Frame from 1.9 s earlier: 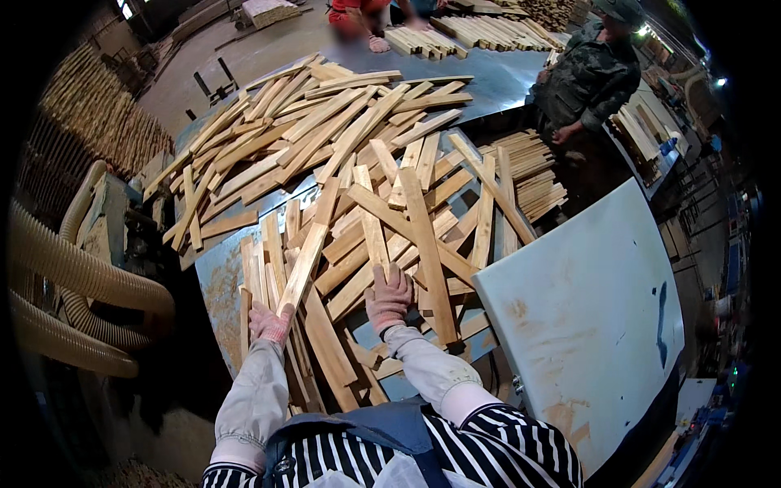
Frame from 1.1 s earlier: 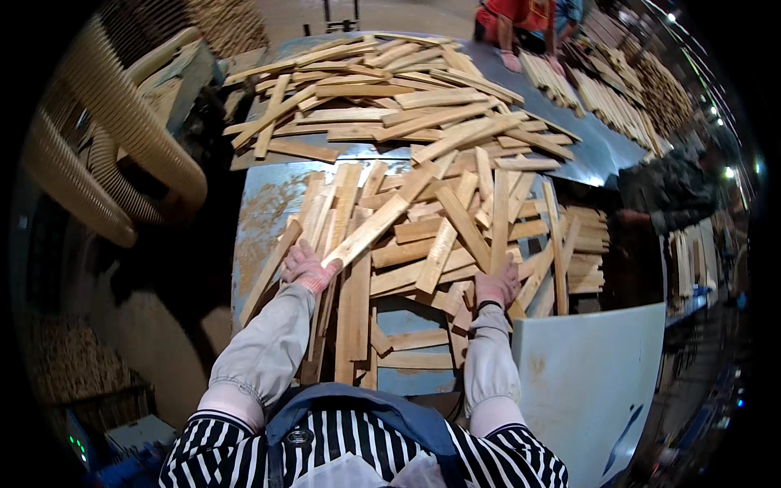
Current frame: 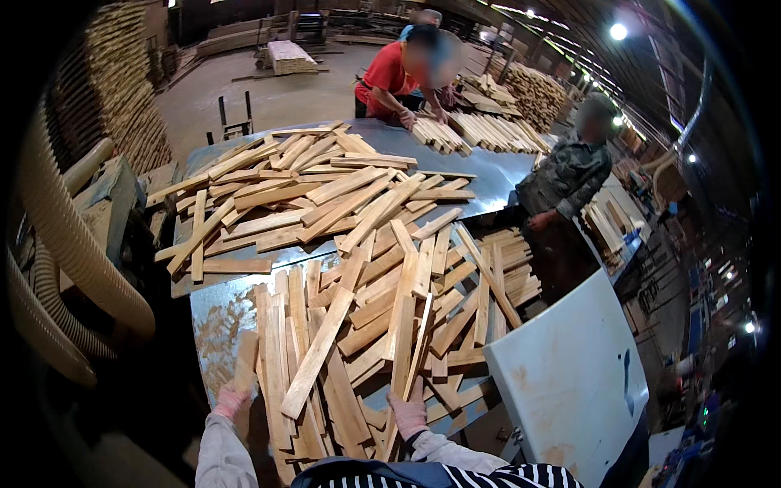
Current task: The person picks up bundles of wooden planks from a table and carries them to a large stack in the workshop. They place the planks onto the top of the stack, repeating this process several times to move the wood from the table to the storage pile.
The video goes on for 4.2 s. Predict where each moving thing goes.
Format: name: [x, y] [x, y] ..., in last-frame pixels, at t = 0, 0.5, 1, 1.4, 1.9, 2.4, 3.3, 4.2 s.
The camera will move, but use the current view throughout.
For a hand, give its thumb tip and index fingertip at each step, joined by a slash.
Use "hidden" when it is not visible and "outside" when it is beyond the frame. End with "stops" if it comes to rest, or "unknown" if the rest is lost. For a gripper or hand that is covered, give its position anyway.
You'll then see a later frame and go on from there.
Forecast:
bundle of wooden planks: [293, 366] [293, 366] [293, 366] [311, 364] [293, 377] [297, 372] [306, 398] [168, 441]
long tan wooden plank: [405, 360] [354, 341] [343, 353] [347, 364] [315, 355] hidden hidden hidden
flat brown wooden plank: [244, 378] [251, 347] [254, 348] [283, 358] [268, 387] hidden hidden hidden
left hand: [250, 390]/[247, 382] [251, 362]/[250, 357] [254, 355]/[260, 356] [286, 354]/[278, 352] [269, 382]/[266, 376] [277, 394]/[284, 388] [278, 437]/[301, 428] outside/[196, 481]
right hand: [389, 394]/[420, 376] [344, 383]/[372, 362] [334, 375]/[344, 374] [349, 370]/[339, 378] [310, 375]/[320, 375] [315, 395]/[336, 370] [327, 421]/[329, 419] [239, 470]/[223, 446]

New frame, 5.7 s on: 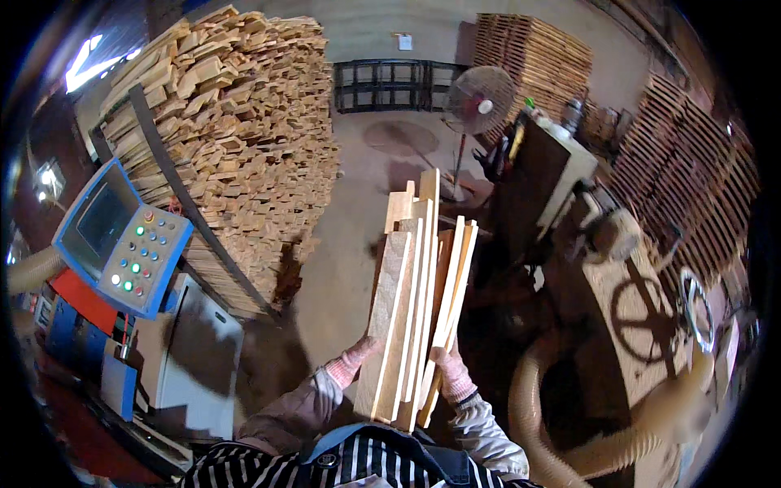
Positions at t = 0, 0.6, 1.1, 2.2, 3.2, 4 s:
bundle of wooden planks: [415, 305] [386, 170] [365, 76] [277, 21] [277, 21] hidden
left hand: [363, 344]/[372, 332] [361, 189]/[368, 194] [356, 60]/[368, 66] [294, 1]/outside [288, 14]/[286, 1] [315, 62]/[305, 51]
right hand: [431, 351]/[440, 324] [406, 172]/[408, 173] [387, 65]/[373, 72] [316, 15]/[309, 8] [308, 9]/[304, 6] [305, 36]/[300, 28]

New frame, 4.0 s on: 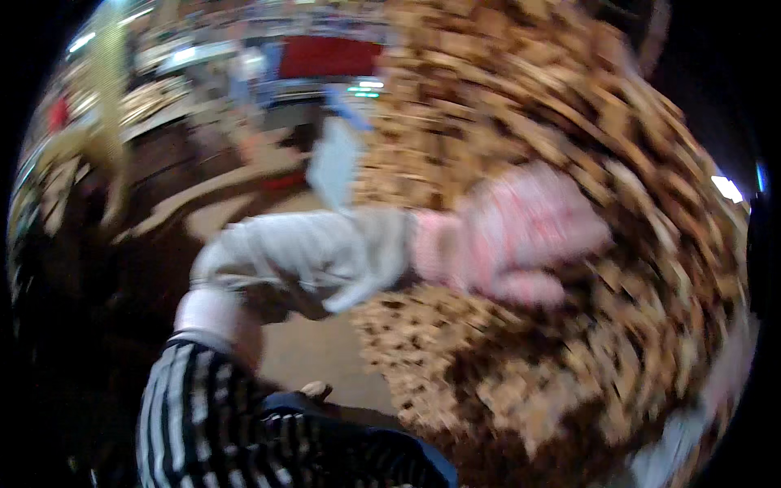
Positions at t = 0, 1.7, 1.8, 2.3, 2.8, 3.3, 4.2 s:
left hand: [547, 294]/[589, 229] [177, 217]/[178, 222] [174, 216]/[175, 221] [155, 154]/[153, 159] [161, 154]/[161, 159] [153, 135]/[157, 139] [135, 132]/[136, 138]
right hand: [695, 303]/[717, 270] [199, 153]/[198, 155] [196, 149]/[196, 151] [199, 115]/[201, 119] [189, 92]/[190, 95] [180, 90]/[181, 91] [155, 83]/[154, 82]

